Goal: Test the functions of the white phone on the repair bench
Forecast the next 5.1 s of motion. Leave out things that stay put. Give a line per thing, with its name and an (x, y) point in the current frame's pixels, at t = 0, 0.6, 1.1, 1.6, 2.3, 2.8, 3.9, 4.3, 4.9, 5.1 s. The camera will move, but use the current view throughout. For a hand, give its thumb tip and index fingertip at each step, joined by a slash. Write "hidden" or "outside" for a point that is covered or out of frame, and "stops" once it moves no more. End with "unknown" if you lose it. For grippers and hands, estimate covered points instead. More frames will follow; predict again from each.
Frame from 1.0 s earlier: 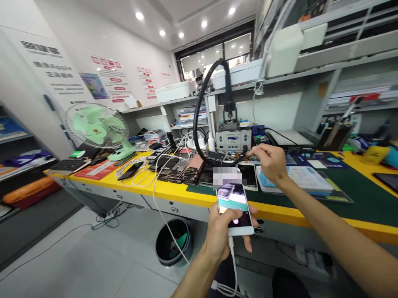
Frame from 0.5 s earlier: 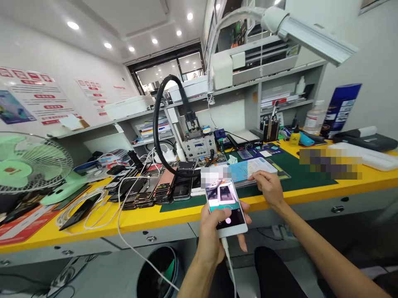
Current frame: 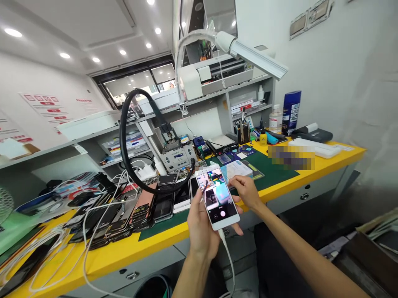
white smartphone: (217, 197) (216, 175) (209, 156) (195, 156) (199, 159) stops
left hand: (204, 191)/(226, 185) (207, 168)/(224, 169) (201, 148)/(218, 149) (189, 150)/(203, 149) (192, 154)/(205, 152) (191, 154)/(206, 153) stops
right hand: (230, 179)/(230, 188) (221, 174)/(215, 170) (210, 149)/(208, 151) (196, 152)/(193, 151) (197, 160)/(195, 154) (197, 160)/(196, 156) (198, 153)/(196, 155) stops

